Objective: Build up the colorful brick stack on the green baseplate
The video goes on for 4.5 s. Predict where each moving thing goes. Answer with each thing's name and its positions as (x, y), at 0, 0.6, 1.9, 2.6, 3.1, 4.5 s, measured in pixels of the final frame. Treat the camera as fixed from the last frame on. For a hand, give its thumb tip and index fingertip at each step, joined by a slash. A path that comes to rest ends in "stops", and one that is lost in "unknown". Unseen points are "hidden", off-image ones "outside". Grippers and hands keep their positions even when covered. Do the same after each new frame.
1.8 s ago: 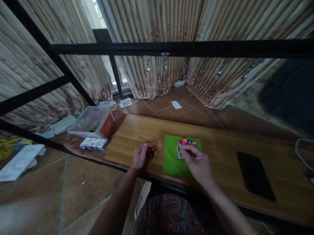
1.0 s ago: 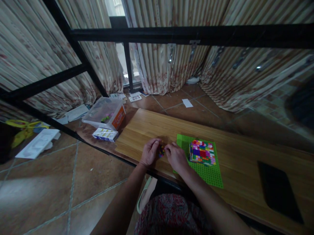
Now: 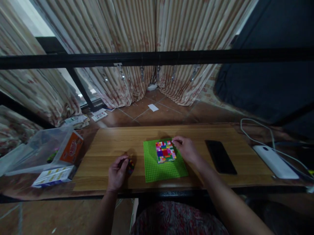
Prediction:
small light blue brick: hidden hidden hidden hidden (140, 173) (172, 142)
right hand: (174, 141)/(171, 143) (172, 141)/(168, 143) (155, 157)/(152, 157) (132, 173)/(130, 175) (143, 173)/(137, 175) (171, 144)/(172, 143)

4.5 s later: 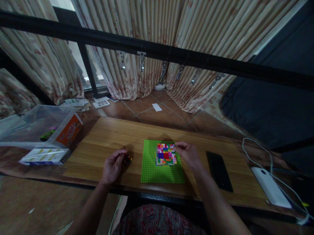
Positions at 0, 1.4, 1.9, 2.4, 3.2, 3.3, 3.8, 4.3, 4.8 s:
small yellow brick: (131, 159) (131, 159) (132, 160) (135, 164) (171, 149) (172, 149) (172, 149) (172, 146) hidden
right hand: (174, 147)/(174, 146) (177, 146)/(176, 145) (133, 162)/(130, 161) (135, 165)/(133, 167) (174, 150)/(169, 150) (174, 150)/(169, 149) (170, 148)/(172, 143) stops

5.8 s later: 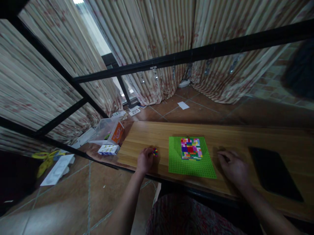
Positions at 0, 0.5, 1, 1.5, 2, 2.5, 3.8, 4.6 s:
small yellow brick: hidden (155, 151) (168, 155) (194, 174) (193, 180) (199, 145) (197, 140) hidden
left hand: (152, 156)/(155, 153) (155, 154)/(157, 154) (166, 157)/(165, 156) (194, 178)/(190, 175) (194, 185)/(192, 185) (180, 172)/(180, 170) (174, 161)/(174, 160) (190, 141)/(193, 142)
right hand: (220, 155)/(218, 155) (220, 155)/(217, 155) (221, 153)/(219, 153) (195, 177)/(193, 175) (194, 181)/(192, 186) (200, 146)/(198, 147) (192, 140)/(194, 139) (212, 147)/(210, 146)

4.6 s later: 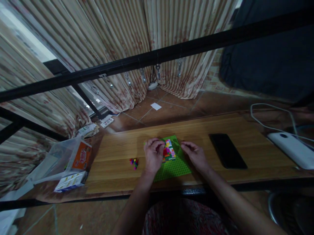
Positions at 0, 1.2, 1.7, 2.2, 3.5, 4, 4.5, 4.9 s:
small magenta brick: hidden hidden hidden (131, 164) (164, 143) stops
left hand: (163, 145)/(165, 145) (167, 145)/(163, 141) (166, 145)/(164, 141) (151, 159)/(148, 152) (164, 146)/(166, 144) (166, 144)/(167, 146) (162, 145)/(165, 143) (163, 140)/(163, 138)
right hand: (182, 145)/(181, 144) (182, 150)/(180, 150) (182, 151)/(179, 151) (182, 153)/(181, 152) (181, 155)/(178, 154) stops

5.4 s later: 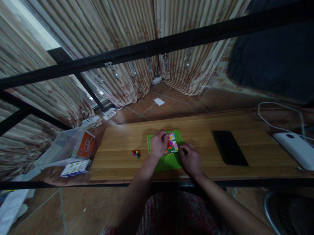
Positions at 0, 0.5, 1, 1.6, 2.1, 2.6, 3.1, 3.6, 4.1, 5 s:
small dark red brick: hidden (133, 152) (131, 154) (143, 149) (164, 136) (166, 135) (164, 136) (165, 136) hidden hidden
left hand: (167, 135)/(169, 136) (166, 136)/(167, 133) (129, 155)/(133, 150) (143, 151)/(146, 149) (163, 140)/(166, 140) (164, 138)/(167, 137) (165, 139)/(166, 141) (164, 143)/(167, 141) (155, 153)/(159, 146) (138, 159)/(139, 159)

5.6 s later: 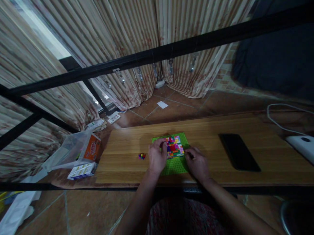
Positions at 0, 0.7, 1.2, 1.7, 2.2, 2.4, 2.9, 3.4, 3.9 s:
left hand: (165, 143)/(167, 143) (167, 141)/(169, 142) (167, 140)/(166, 139) (170, 141)/(168, 138) (151, 145)/(151, 141) (136, 156)/(137, 151) (139, 158)/(143, 156) (141, 158)/(142, 158) (140, 158)/(142, 158)

